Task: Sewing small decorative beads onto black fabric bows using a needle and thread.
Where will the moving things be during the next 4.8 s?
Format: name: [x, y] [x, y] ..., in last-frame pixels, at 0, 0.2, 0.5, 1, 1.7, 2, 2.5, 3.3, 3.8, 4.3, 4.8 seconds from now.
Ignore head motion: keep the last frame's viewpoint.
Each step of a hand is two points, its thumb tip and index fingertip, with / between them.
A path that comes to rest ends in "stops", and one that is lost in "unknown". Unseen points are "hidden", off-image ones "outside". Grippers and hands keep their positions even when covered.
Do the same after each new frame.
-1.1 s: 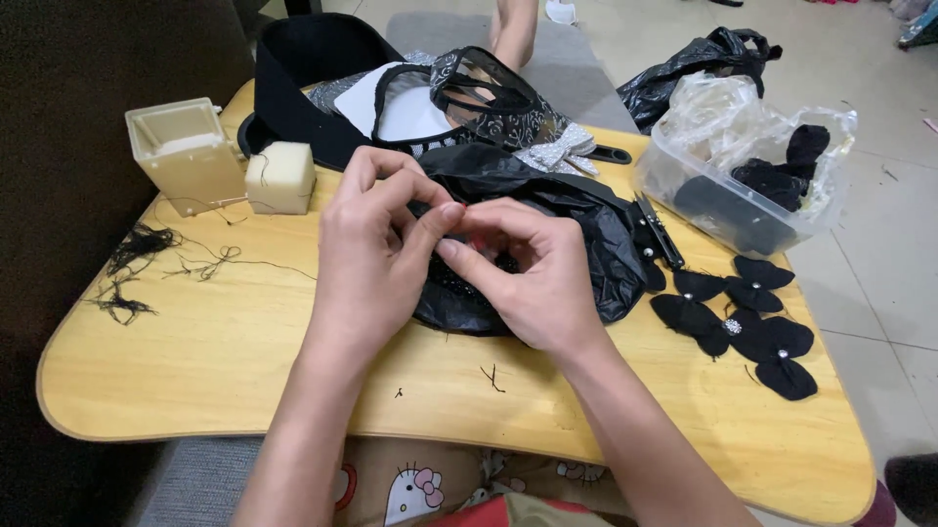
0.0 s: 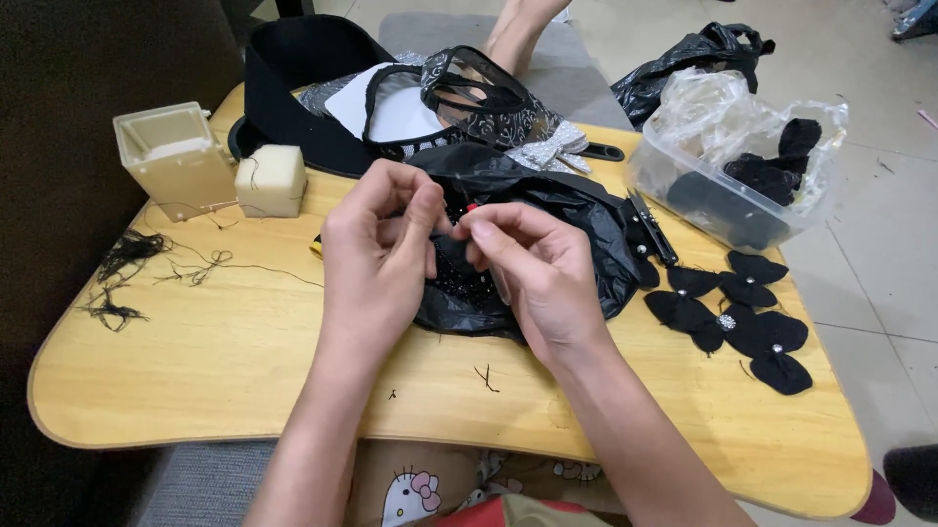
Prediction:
red-handled needle tool: [473, 211] [480, 203] [482, 208] [505, 201] [511, 240] [513, 239] [518, 237] [516, 240] [514, 245] [518, 267] [527, 271]
long black thread strand: [298, 277] [306, 282] [315, 285] [312, 283] [310, 284] [314, 283] [319, 285] [321, 287] [321, 287] [320, 287] [311, 284]
left hand: [437, 193]/[439, 204] [447, 189]/[451, 184] [457, 191]/[450, 177] [478, 234]/[485, 234] [460, 221]/[466, 220] [468, 223]/[474, 222] [481, 221]/[487, 223] [488, 222]/[491, 222] [494, 231]/[492, 200] [491, 241]/[494, 236] [457, 213]/[458, 211]
right hand: [479, 234]/[467, 219] [478, 224]/[470, 207] [456, 237]/[460, 219] [488, 216]/[493, 210] [509, 248]/[508, 229] [509, 248]/[516, 230] [512, 245]/[522, 227] [507, 245]/[520, 228] [500, 252]/[512, 233] [495, 262]/[501, 251] [506, 260]/[503, 252]

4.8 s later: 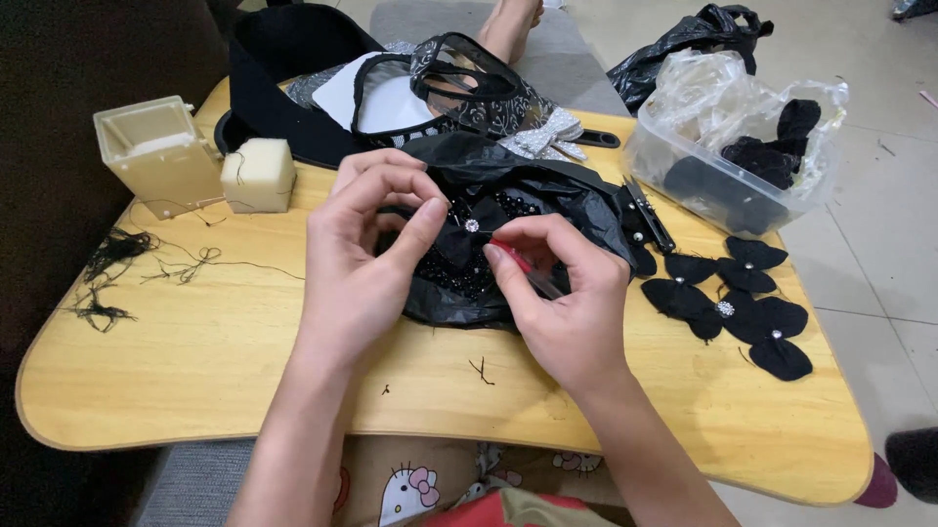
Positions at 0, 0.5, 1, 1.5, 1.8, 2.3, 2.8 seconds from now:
long black thread strand: [293, 277] [309, 286] stops
left hand: [443, 200]/[443, 199] [478, 209]/[482, 198] [490, 233]/[496, 222] [471, 228]/[472, 219] [468, 228]/[473, 219] [476, 217]/[487, 227] [436, 205]/[449, 214]
right hand: [494, 248]/[491, 240] [481, 260]/[484, 238] [495, 246]/[503, 229] [483, 244]/[493, 246] [484, 247]/[494, 246] [489, 241]/[488, 242] [510, 234]/[512, 231]

